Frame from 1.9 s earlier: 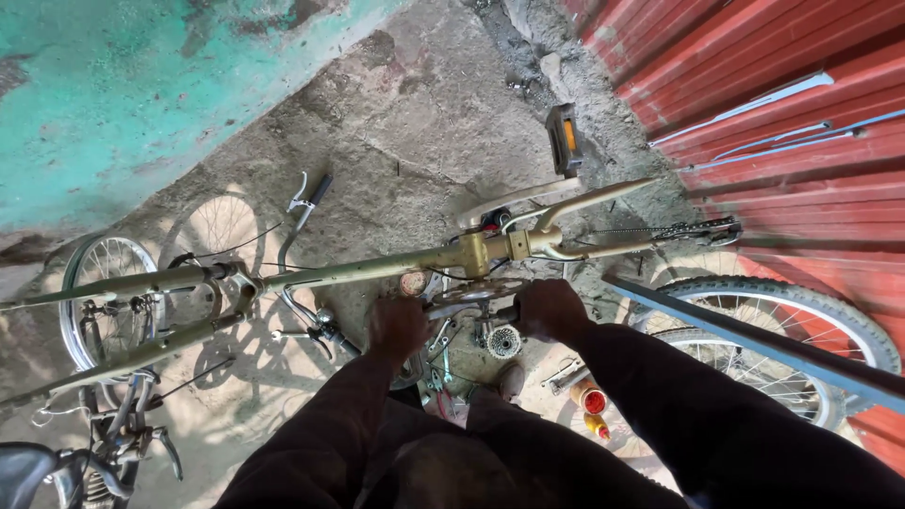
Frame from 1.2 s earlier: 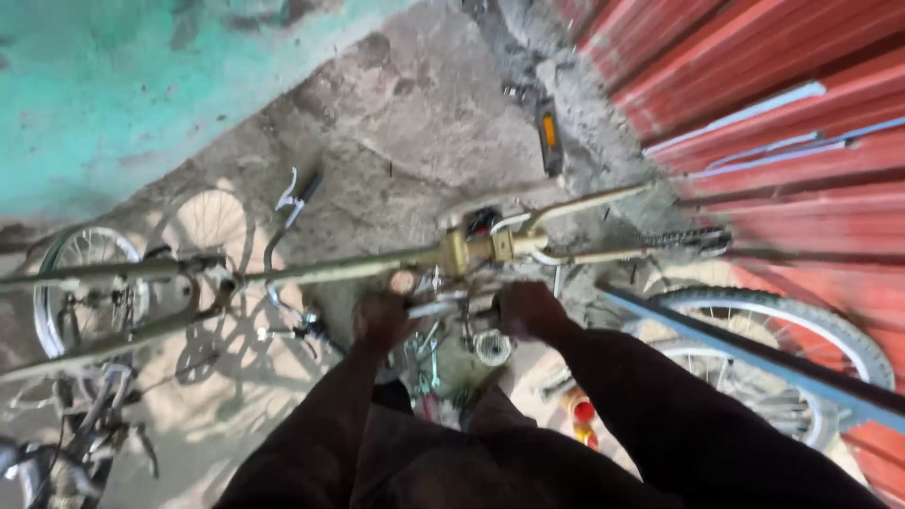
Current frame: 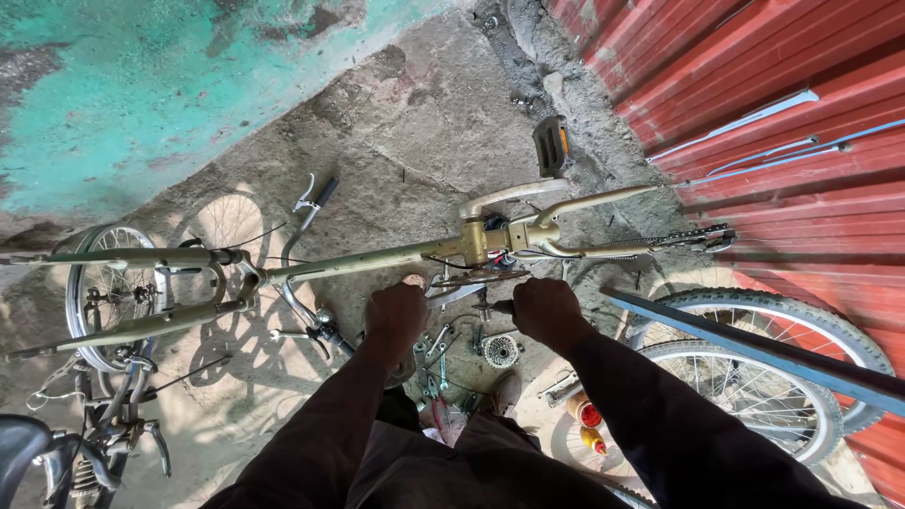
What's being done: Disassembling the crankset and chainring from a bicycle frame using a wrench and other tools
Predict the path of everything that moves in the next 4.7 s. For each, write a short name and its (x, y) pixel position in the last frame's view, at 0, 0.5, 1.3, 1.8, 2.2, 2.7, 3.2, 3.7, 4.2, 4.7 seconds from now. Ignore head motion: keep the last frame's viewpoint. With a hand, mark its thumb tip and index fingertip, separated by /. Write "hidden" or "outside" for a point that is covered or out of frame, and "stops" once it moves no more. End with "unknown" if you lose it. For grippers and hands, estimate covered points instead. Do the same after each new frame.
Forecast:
left hand: (417, 308)/(412, 316) (414, 306)/(411, 314) (422, 304)/(408, 308) (427, 308)/(413, 303) (426, 304)/(416, 308) (433, 299)/(419, 305) (429, 308)/(415, 291) (434, 296)/(422, 293) (441, 298)/(428, 287) (434, 300)/(428, 287)
right hand: (522, 306)/(530, 308) (512, 323)/(530, 312) (520, 306)/(534, 303) (511, 318)/(532, 307) (554, 272)/(558, 271) (556, 310)/(566, 290) (544, 293)/(553, 283) (540, 295)/(550, 272) (545, 303)/(554, 280) (545, 294)/(554, 270)

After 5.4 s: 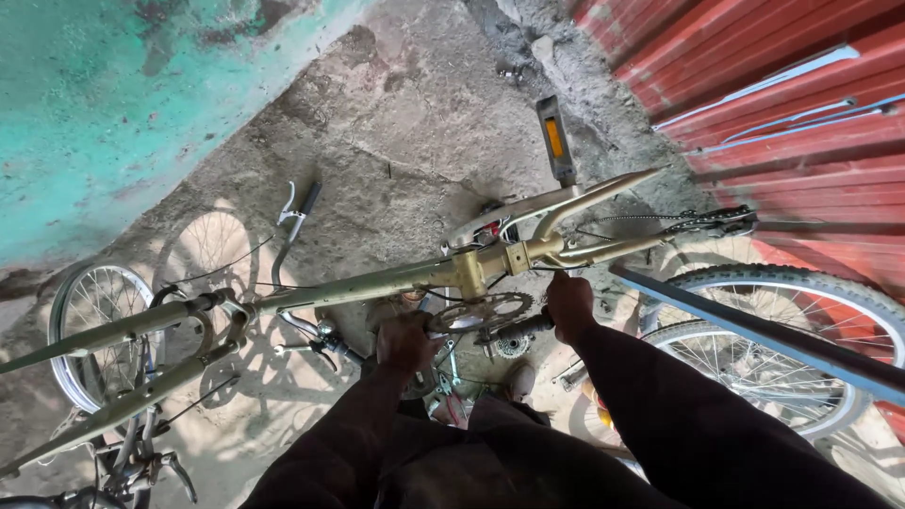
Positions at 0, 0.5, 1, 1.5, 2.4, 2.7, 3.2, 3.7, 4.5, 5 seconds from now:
dark-handled wrench with crank puller: (519, 328) (517, 323) (514, 335) (519, 331) (520, 320) (521, 329) (520, 329) (517, 324) (517, 308) (522, 320)
left hand: (439, 340)/(428, 332) (458, 333)/(447, 324) (457, 325)/(448, 317) (438, 341)/(429, 335) (431, 355)/(419, 352) (432, 351)/(417, 345) (452, 331)/(449, 321) (468, 328)/(461, 326) (442, 338)/(433, 334) (428, 363)/(416, 361)
right hand: (562, 326)/(562, 296) (539, 270)/(532, 285) (523, 343)/(517, 325) (528, 339)/(525, 322) (550, 305)/(556, 292) (550, 303)/(561, 292) (534, 295)/(537, 305) (532, 292)/(519, 297) (530, 297)/(528, 296) (552, 311)/(548, 306)

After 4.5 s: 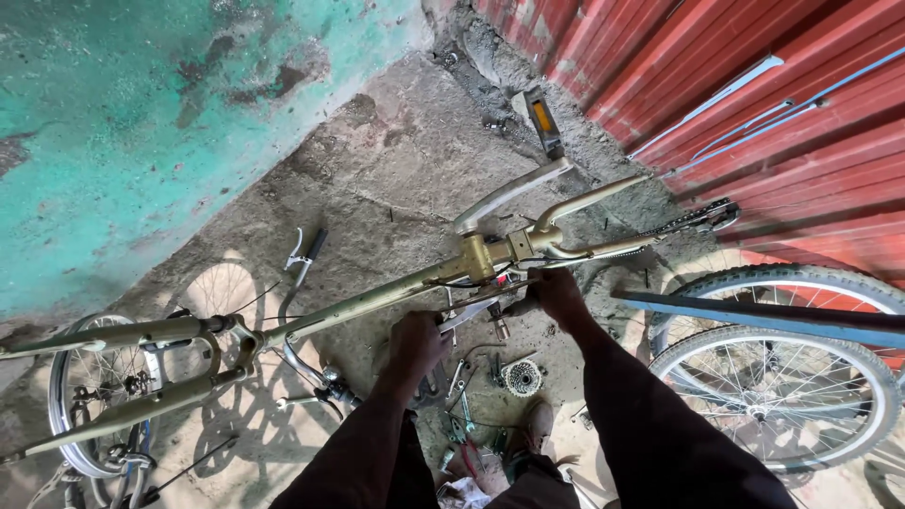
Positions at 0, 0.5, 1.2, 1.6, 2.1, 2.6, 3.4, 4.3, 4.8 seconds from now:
dark-handled wrench with crank puller: (520, 307) (526, 311) (531, 316) (530, 316) (534, 332) (521, 330) (501, 326) (530, 319) (527, 316)
left hand: (450, 333)/(441, 331) (438, 343)/(426, 344) (445, 342)/(424, 343) (454, 333)/(428, 342) (458, 342)/(440, 337) (475, 325)/(470, 312) (465, 327)/(448, 328) (448, 346)/(424, 345) (451, 336)/(426, 341)
right hand: (532, 294)/(529, 294) (555, 299)/(550, 293) (559, 264)/(555, 276) (572, 255)/(570, 280) (577, 287)/(578, 283) (532, 286)/(534, 294) (498, 312)/(497, 312) (543, 290)/(561, 303) (555, 259)/(543, 289)

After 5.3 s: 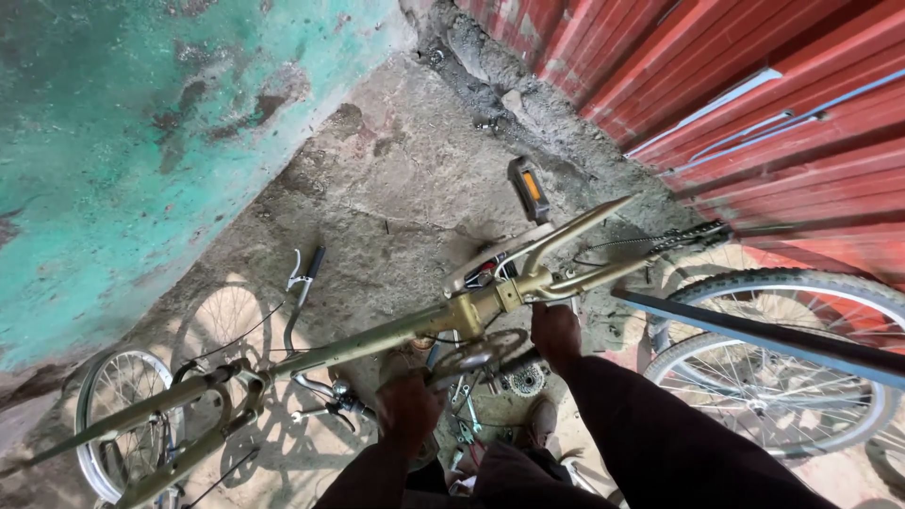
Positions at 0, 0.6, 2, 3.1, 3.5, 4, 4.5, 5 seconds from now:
silver crankset with chainring and pedals: (478, 353) (488, 365) (474, 370) (482, 392) (483, 398) (472, 392) (466, 377) (475, 363)
dark-handled wrench with crank puller: (519, 362) (501, 385) (519, 375) (502, 394) (507, 397) (492, 393) (517, 381) (492, 356)
left hand: (450, 386)/(432, 381) (481, 356)/(475, 355) (433, 432)/(423, 412) (481, 426)/(466, 418) (499, 421)/(481, 418) (435, 439)/(443, 427) (402, 436)/(414, 421) (399, 424)/(406, 409)
right hand: (541, 307)/(544, 321) (508, 323)/(504, 333) (531, 380)/(530, 368) (512, 405)/(519, 402) (516, 408)/(517, 401) (473, 429)/(492, 423) (540, 369)/(543, 388) (492, 372)/(493, 360)

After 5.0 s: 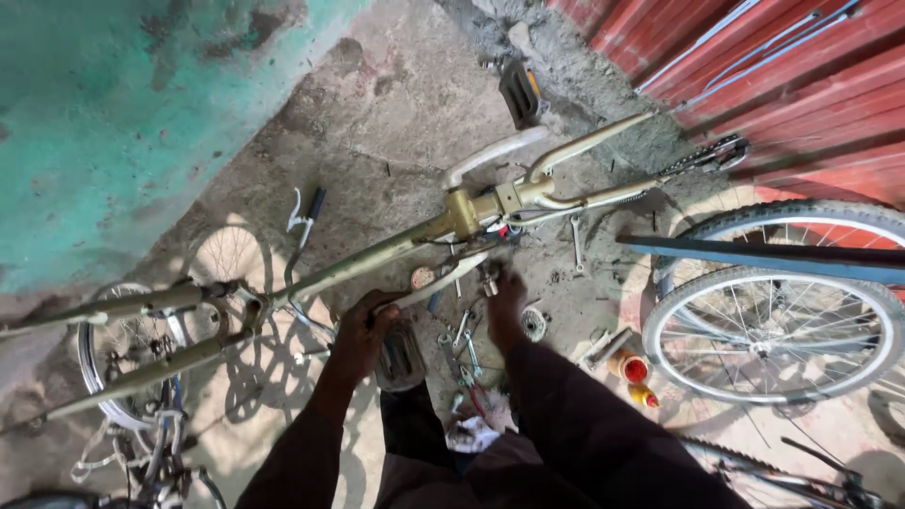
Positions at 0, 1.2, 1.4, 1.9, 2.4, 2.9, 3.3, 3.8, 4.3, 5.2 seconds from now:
silver crankset with chainring and pedals: (475, 254) (481, 262) (478, 257) (480, 254) (484, 260) (485, 250) (485, 307) (478, 330) (481, 281) (478, 256)
dark-handled wrench with crank puller: (493, 271) (537, 265) (530, 268) (521, 265) (522, 278) (516, 276) (521, 278) (507, 272) (486, 261) (460, 311)
left hand: (397, 311)/(405, 301) (398, 307)/(405, 298) (402, 305)/(401, 298) (444, 299)/(418, 302) (451, 296)/(424, 293) (432, 300)/(430, 293) (422, 327)/(408, 335) (403, 357)/(382, 319) (419, 332)/(399, 302) (422, 315)/(416, 292)
right hand: (494, 286)/(495, 277) (532, 275)/(508, 260) (522, 276)/(519, 267) (526, 273)/(534, 259) (528, 285)/(522, 269) (518, 292)/(527, 261) (519, 293)/(527, 279) (504, 283)/(513, 268) (480, 279)/(480, 275) (455, 318)/(441, 306)

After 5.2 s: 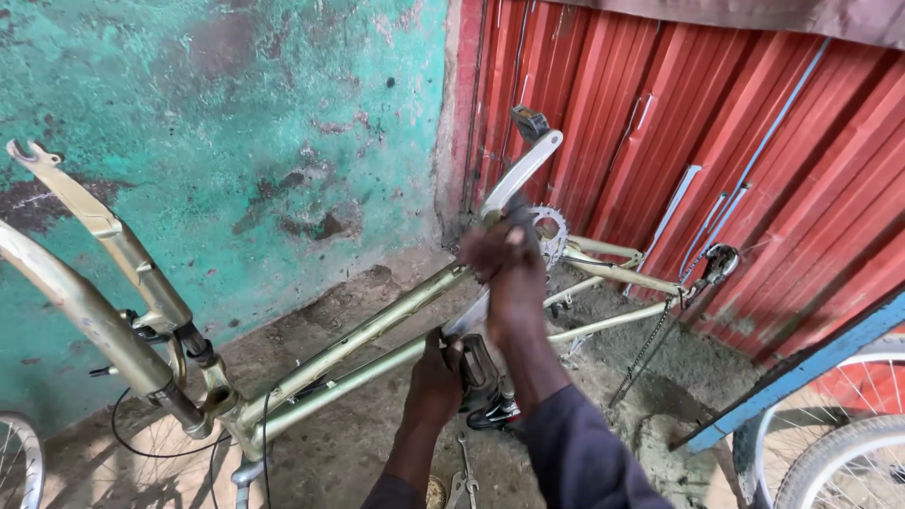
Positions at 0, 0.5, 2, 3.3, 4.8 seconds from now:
dark-handled wrench with crank puller: (519, 221) (554, 271) (524, 300) (496, 278) (517, 305)
left hand: (454, 344)/(446, 330) (431, 326)/(422, 311) (460, 345)/(441, 333) (483, 358)/(467, 358) (476, 355)/(459, 353)
right hand: (514, 231)/(496, 224) (563, 263)/(557, 260) (506, 314)/(525, 323) (496, 268)/(479, 280) (492, 320)/(500, 333)

